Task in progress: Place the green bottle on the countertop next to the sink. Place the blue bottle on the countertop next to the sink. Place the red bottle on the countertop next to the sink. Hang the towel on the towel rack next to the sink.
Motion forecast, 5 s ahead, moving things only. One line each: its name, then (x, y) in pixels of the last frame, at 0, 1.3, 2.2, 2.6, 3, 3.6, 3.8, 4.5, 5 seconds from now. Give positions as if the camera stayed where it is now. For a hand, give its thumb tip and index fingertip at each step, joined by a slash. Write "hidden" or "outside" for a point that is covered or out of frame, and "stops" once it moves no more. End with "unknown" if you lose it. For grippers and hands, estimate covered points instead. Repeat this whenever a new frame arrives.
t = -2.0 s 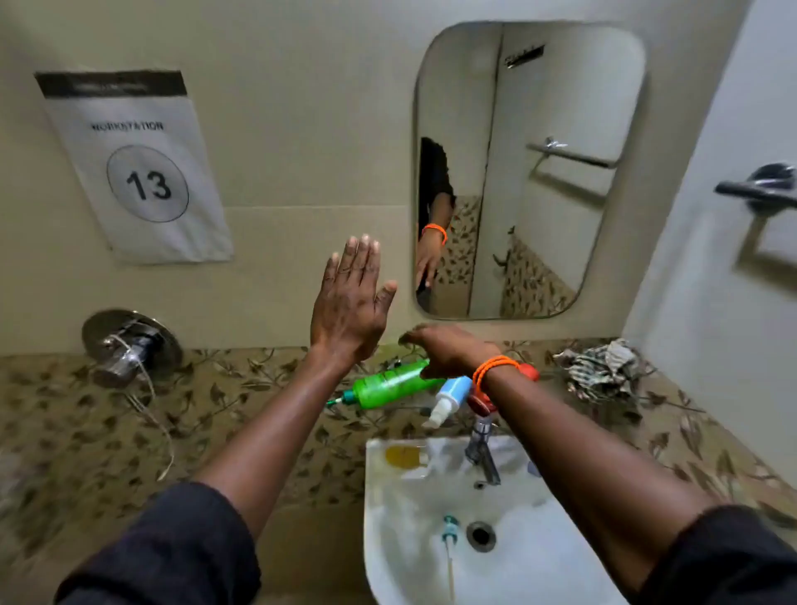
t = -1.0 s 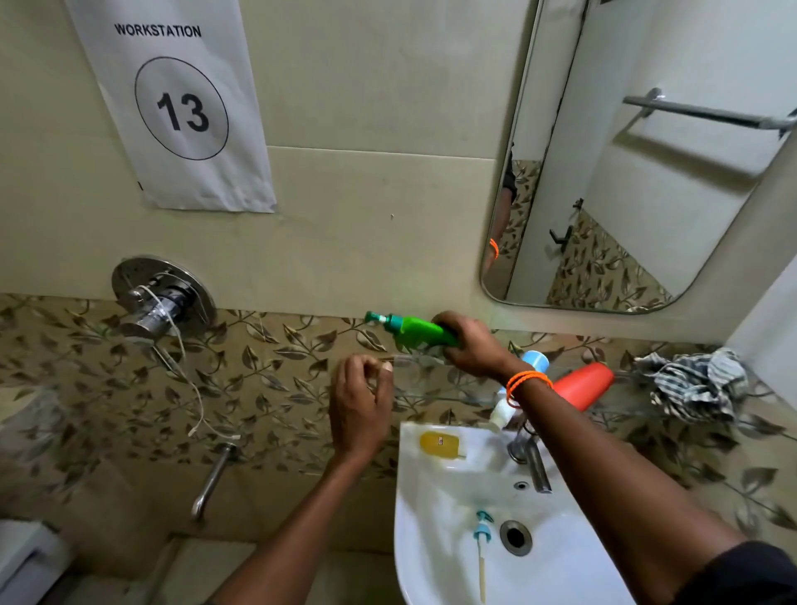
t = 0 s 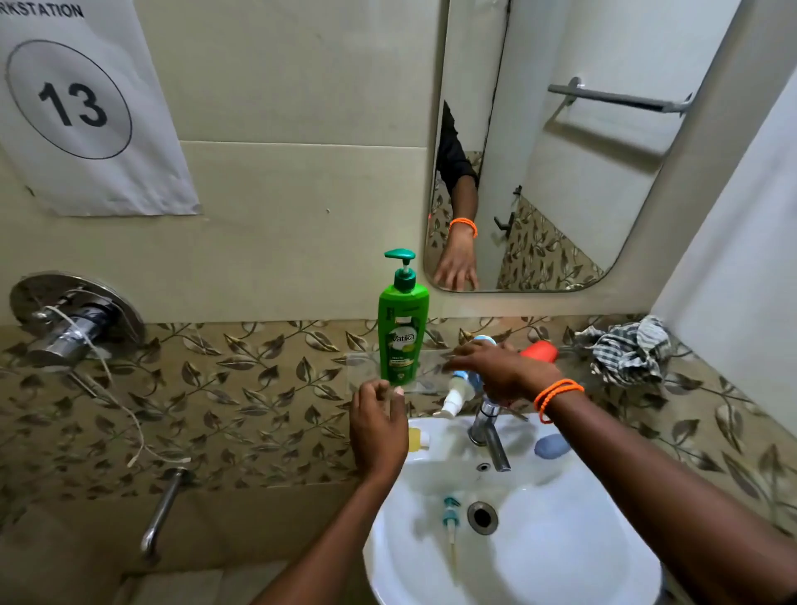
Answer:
light blue bottle with white pump: (464, 380) (489, 333) stops
red shampoo bottle: (533, 359) (529, 362) (530, 338) stops
checked towel: (626, 351) (626, 351) (626, 351) (617, 352) (671, 316) (750, 359) (778, 446) outside outside
left hand: (398, 390)/(391, 390) (489, 406)/(493, 405) (526, 376)/(506, 363) (555, 396)/(539, 387) (704, 335)/(679, 302) (673, 282)/(670, 270) (731, 276)/(749, 263) outside outside
right hand: (490, 385)/(444, 369) (514, 396)/(494, 372) (558, 358)/(556, 318) (652, 351)/(636, 334) (706, 280)/(703, 282) outside outside unknown

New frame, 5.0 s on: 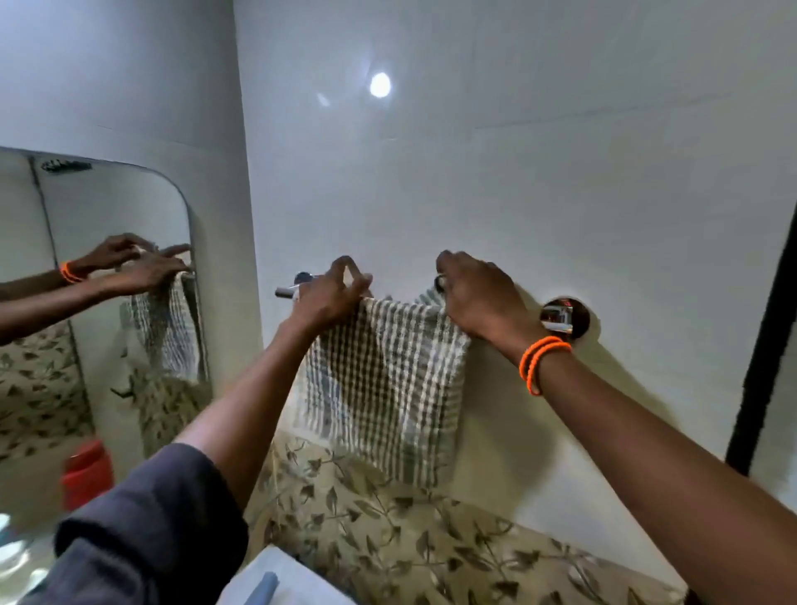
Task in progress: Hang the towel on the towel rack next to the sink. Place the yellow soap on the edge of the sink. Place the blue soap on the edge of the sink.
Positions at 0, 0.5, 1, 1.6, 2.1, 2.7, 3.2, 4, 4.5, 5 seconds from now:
small grey-blue soap bottle: (263, 590) (263, 590) (263, 590) (263, 590) (263, 590) (263, 590) (263, 590) (256, 600) (247, 578) (245, 586)
left hand: (369, 273)/(353, 269) (307, 302)/(307, 323) (317, 285)/(318, 283) (303, 328)/(299, 324) outside outside outside outside outside/(223, 594) outside
right hand: (448, 283)/(445, 273) (453, 325)/(452, 315) (454, 300)/(466, 305) (371, 341)/(387, 346) outside outside outside outside/(248, 600) (251, 581)/(243, 571) outside/(261, 581)

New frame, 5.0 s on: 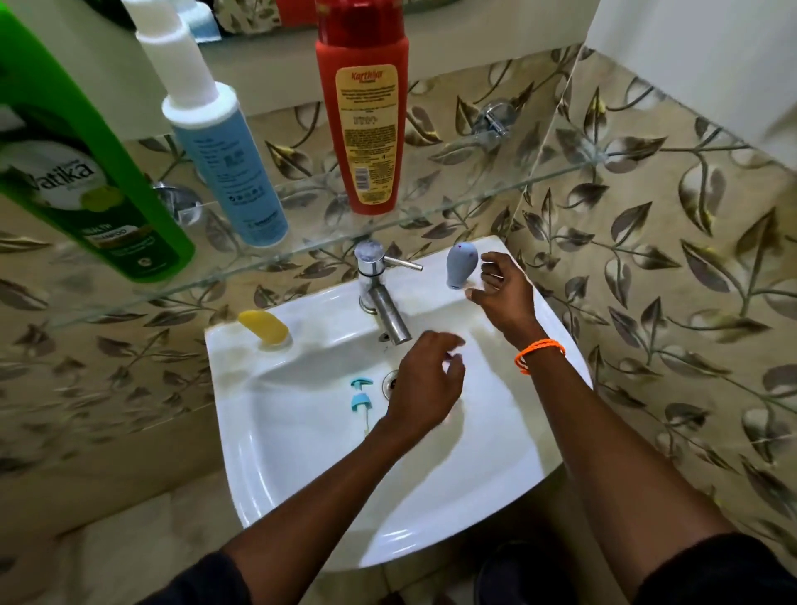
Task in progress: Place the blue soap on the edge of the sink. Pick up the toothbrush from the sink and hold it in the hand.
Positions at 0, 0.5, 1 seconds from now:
teal pump head with tube: (361, 402) (367, 406) (536, 489)
left hand: (454, 358)/(459, 343) (349, 427)/(350, 424) (477, 437)/(489, 441)
right hand: (466, 298)/(480, 268) (408, 400)/(393, 381) (512, 486)/(516, 447)

